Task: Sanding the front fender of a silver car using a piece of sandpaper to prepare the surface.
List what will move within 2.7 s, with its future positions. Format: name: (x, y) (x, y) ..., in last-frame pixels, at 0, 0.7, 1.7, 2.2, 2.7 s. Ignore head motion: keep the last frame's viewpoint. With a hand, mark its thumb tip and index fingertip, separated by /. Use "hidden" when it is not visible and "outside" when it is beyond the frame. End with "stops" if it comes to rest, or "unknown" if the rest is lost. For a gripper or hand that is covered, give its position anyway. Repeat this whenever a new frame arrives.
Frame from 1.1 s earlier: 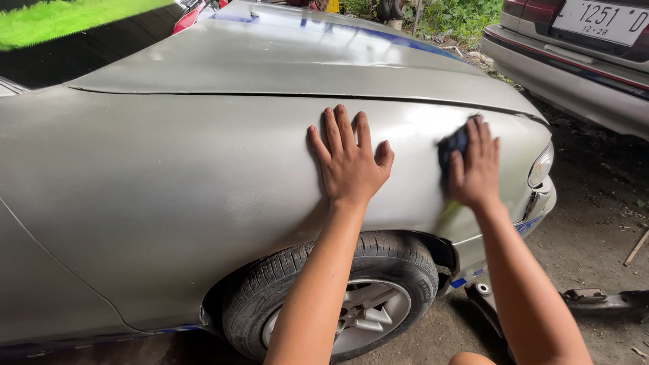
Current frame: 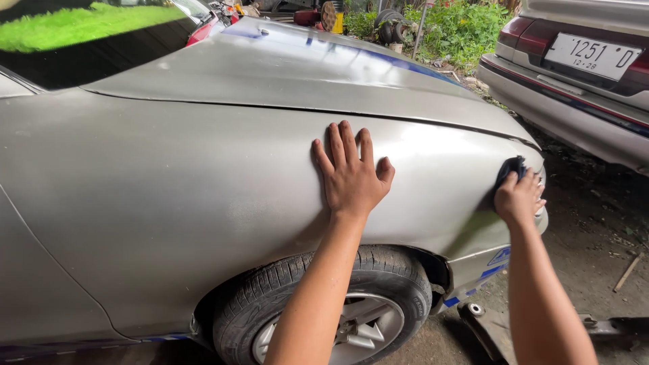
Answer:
dark blue sandpaper piece: (510, 171) (513, 166) (496, 227) (495, 241) (499, 252)
right hand: (509, 172)/(529, 166) (515, 168)/(533, 161) (496, 223)/(517, 225) (495, 239)/(514, 242) (508, 252)/(511, 259)

